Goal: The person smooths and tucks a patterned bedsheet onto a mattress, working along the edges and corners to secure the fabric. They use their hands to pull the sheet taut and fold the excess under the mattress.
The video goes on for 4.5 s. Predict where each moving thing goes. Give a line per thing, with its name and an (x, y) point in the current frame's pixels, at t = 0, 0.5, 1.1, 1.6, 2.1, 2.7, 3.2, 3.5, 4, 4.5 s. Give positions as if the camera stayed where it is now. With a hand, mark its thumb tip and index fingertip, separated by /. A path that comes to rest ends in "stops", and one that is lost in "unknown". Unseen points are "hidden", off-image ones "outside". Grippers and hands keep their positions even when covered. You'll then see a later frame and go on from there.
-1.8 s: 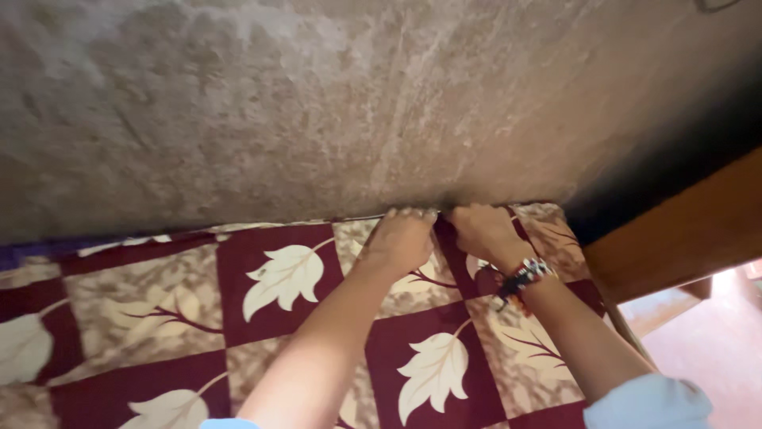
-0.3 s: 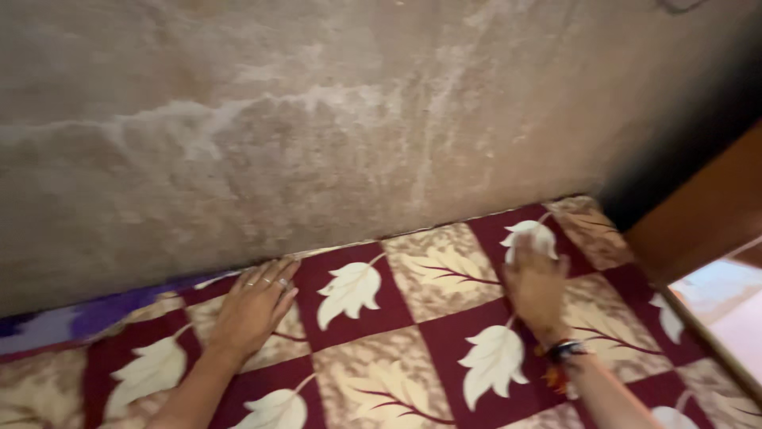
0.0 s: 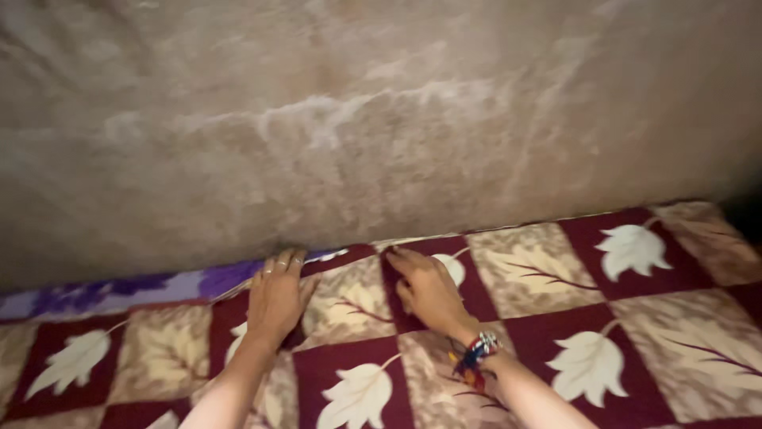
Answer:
maroon and beige leaf-patterned bedsheet: (393, 334) (321, 340) (315, 336) (327, 339) (347, 338) (343, 340) (339, 355) (344, 356) (352, 357) (397, 333)
left hand: (318, 278)/(301, 248) (253, 226)/(251, 231) (278, 263)/(263, 247) (318, 269)/(316, 251) (330, 271)/(328, 259) (339, 278)/(344, 233) (346, 263)/(347, 247) (343, 272)/(345, 232) (337, 277)/(349, 242) (385, 271)/(390, 231)
right hand: (401, 282)/(391, 250) (305, 264)/(300, 228) (322, 269)/(319, 248) (343, 268)/(318, 252) (359, 263)/(364, 257) (364, 261)/(359, 255) (368, 260)/(374, 264) (366, 256)/(371, 257) (375, 271)/(384, 273) (421, 265)/(420, 260)

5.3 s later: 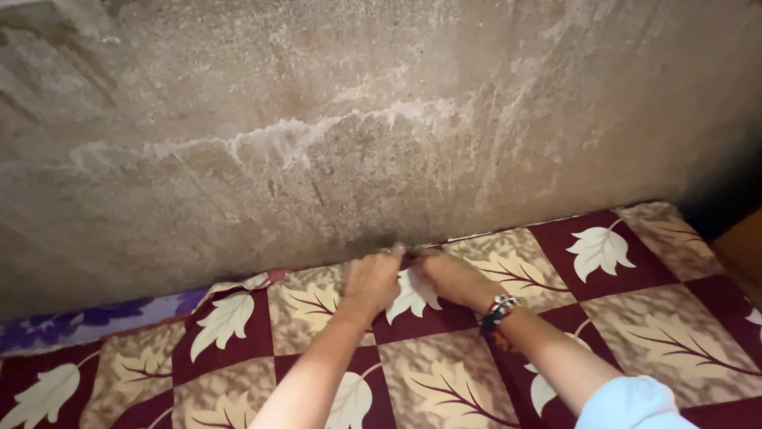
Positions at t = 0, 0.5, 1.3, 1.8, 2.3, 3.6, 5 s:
maroon and beige leaf-patterned bedsheet: (417, 340) (416, 343) (432, 334) (442, 340) (439, 331) (391, 347) (357, 354)
left hand: (391, 277)/(397, 249) (419, 280)/(423, 235) (439, 275)/(445, 231) (444, 269)/(444, 237) (456, 271)/(457, 223) (353, 294)/(352, 258) (329, 306)/(330, 262)
right hand: (430, 279)/(417, 273) (442, 270)/(444, 271) (456, 256)/(460, 248) (479, 266)/(466, 261) (480, 248)/(473, 230) (390, 282)/(374, 266) (357, 281)/(346, 261)

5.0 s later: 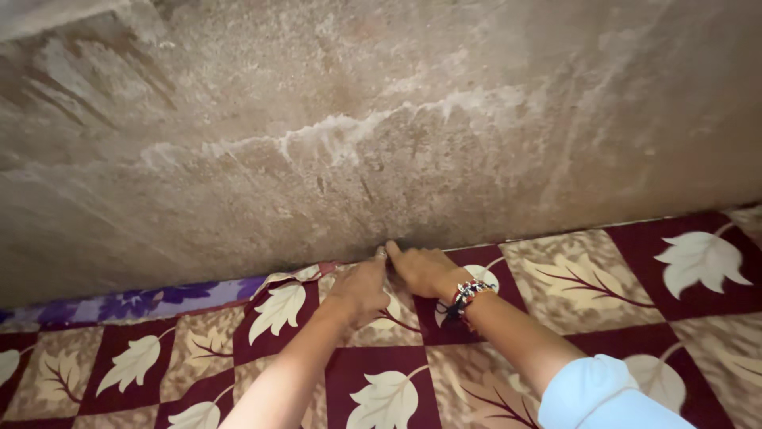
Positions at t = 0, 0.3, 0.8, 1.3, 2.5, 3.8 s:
maroon and beige leaf-patterned bedsheet: (405, 343) (397, 334) (358, 344) (344, 351) (317, 353) (354, 343)
left hand: (377, 294)/(379, 249) (348, 297)/(364, 270) (338, 281)/(339, 261) (291, 309)/(304, 277) (313, 297)/(320, 267) (336, 288)/(341, 249)
right hand: (406, 270)/(395, 249) (399, 324)/(384, 284) (354, 289)/(350, 271) (336, 306)/(319, 267) (334, 305)/(319, 278) (353, 297)/(352, 268)

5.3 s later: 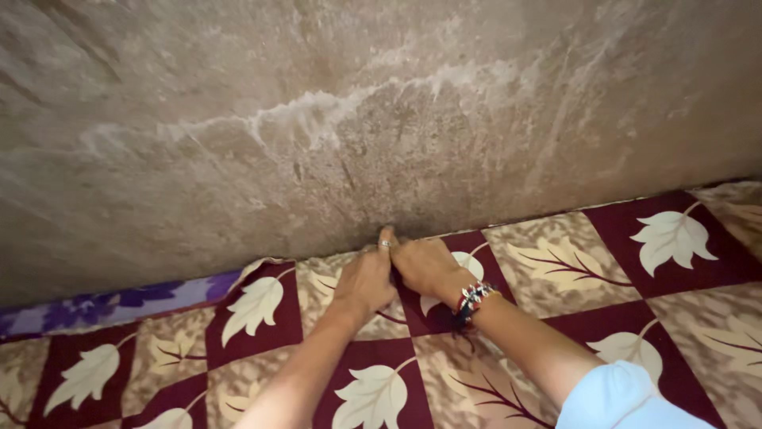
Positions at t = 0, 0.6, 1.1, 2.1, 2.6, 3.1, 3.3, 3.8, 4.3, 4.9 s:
maroon and beige leaf-patterned bedsheet: (405, 334) (386, 342) (398, 338) (388, 333) outside stops
left hand: (385, 277)/(387, 222) (362, 281)/(371, 233) (329, 291)/(337, 265) (297, 293)/(279, 262) (193, 362)/(186, 333) outside outside outside outside outside
right hand: (405, 264)/(390, 228) (393, 271)/(391, 265) (368, 268)/(364, 254) (384, 305)/(389, 284) (341, 342)/(326, 302) outside outside outside outside outside

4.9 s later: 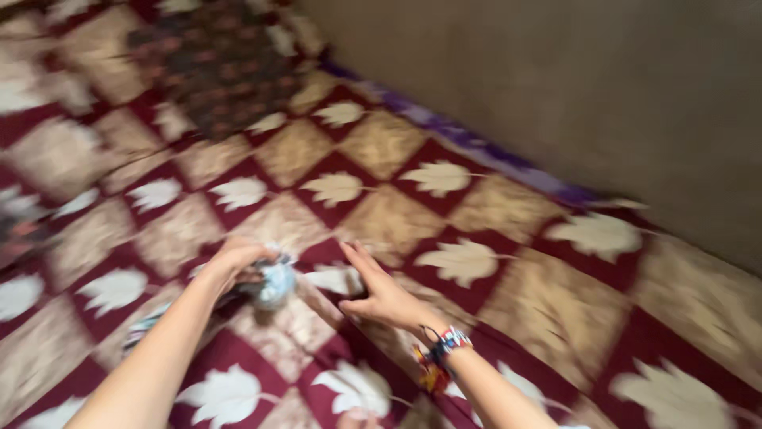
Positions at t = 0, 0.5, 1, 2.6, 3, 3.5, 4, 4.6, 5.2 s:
crumpled blue floral cloth: (262, 284) outside outside outside outside outside (660, 256) (509, 261) (450, 306)
left hand: (274, 255)/(272, 257) (692, 254)/(708, 242) (663, 275)/(651, 288) outside outside outside (462, 257)/(460, 221) (391, 257)/(384, 243) (427, 194)/(422, 187)
right hand: (342, 309)/(343, 242) outside (678, 343)/(725, 286) outside outside outside (613, 288)/(634, 251) (517, 293)/(499, 250) (463, 344)/(441, 306)

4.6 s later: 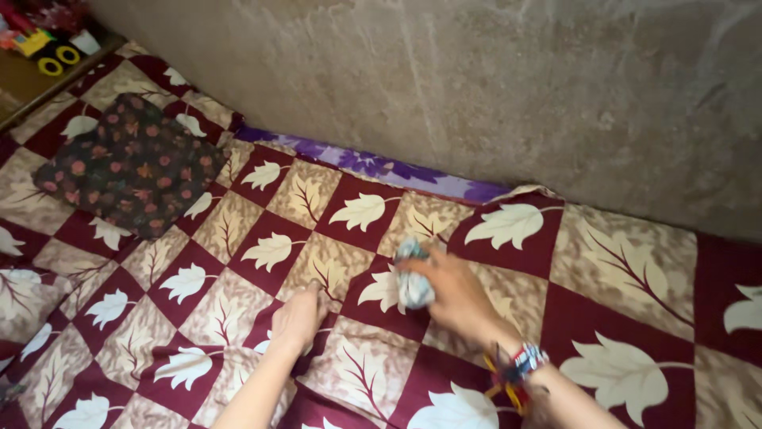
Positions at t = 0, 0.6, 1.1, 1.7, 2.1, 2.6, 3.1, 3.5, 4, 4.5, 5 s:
maroon and beige leaf-patterned bedsheet: (345, 298) (345, 298) (345, 298) (354, 262) (371, 246) (417, 250) (443, 261) (465, 277) (473, 281) (489, 282) (506, 289)
crumpled blue floral cloth: (412, 274) (380, 333) (424, 343) stops
left hand: (320, 304)/(313, 292) (335, 233)/(331, 227) (277, 232)/(280, 214) (343, 261)/(341, 246) (387, 248)/(388, 231) (432, 189)/(429, 171) (443, 185)/(443, 173) (500, 205)/(502, 184) (500, 212)/(502, 201) (516, 210)/(530, 193) (535, 209)/(535, 208)
right hand: (427, 303)/(395, 269) (394, 370)/(361, 342) (484, 245)/(478, 228) (452, 219)/(451, 186) (453, 165)/(454, 156) (459, 192)/(452, 171) (511, 200)/(512, 179) (526, 201)/(513, 194) (565, 233)/(552, 194) (550, 228)/(543, 202) (589, 233)/(582, 218)

